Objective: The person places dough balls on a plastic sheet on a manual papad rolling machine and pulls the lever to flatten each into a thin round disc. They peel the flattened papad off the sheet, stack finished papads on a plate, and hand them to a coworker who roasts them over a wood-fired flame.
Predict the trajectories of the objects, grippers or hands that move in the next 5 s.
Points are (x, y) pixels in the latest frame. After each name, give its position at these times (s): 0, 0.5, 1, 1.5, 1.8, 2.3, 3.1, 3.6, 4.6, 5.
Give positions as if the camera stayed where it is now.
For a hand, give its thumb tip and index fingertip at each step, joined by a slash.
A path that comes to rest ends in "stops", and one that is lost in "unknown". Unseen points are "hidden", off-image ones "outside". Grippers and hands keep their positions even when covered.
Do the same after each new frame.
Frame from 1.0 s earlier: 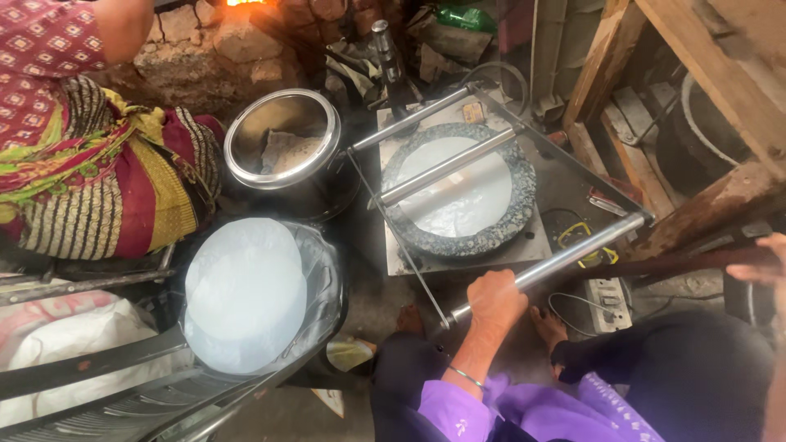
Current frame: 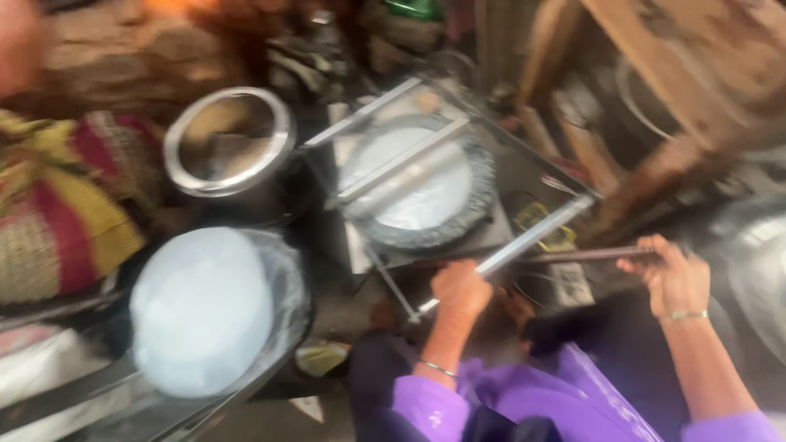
long dark wooden stick: (555, 257) (633, 260) (615, 260) (612, 256) (608, 256) (605, 256) (604, 259) (612, 260) (631, 255) (637, 252)
left hand: (480, 283)/(472, 280) (473, 297)/(468, 289) (471, 301)/(467, 294) (473, 301)/(469, 295) (471, 300)/(469, 296) (480, 300)/(467, 295) stops
right hand: (660, 240)/(652, 244) (656, 232)/(665, 236) (646, 232)/(654, 237) (643, 233)/(654, 237) (636, 233)/(645, 238) (635, 236)/(643, 243) (630, 237)/(638, 243) (644, 234)/(652, 243) (661, 234)/(667, 239) (665, 234)/(670, 238)

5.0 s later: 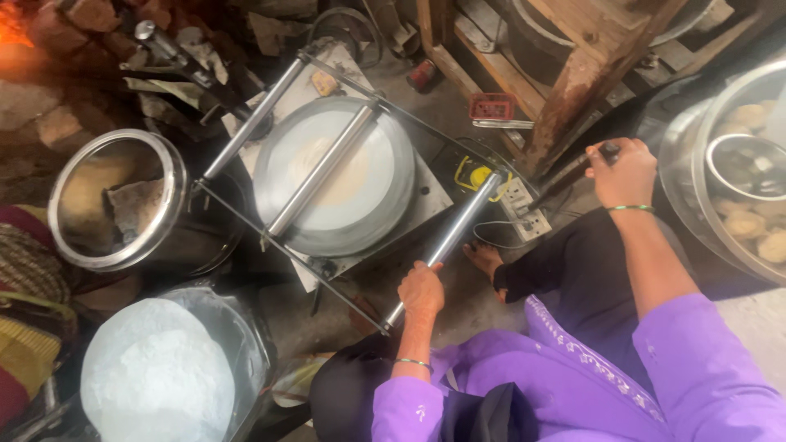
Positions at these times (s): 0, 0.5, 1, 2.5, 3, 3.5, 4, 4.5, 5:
long dark wooden stick: (570, 176) (565, 179) (565, 181) (564, 183) (567, 182) (567, 183) (563, 183) (576, 175) (579, 145)
right hand: (590, 149)/(597, 151) (584, 154)/(593, 153) (583, 156)/(591, 156) (585, 159)/(593, 159) (586, 161)/(595, 161) (583, 158)/(592, 159) (583, 159)/(593, 159) (601, 144)/(609, 149) (602, 102)/(615, 107)

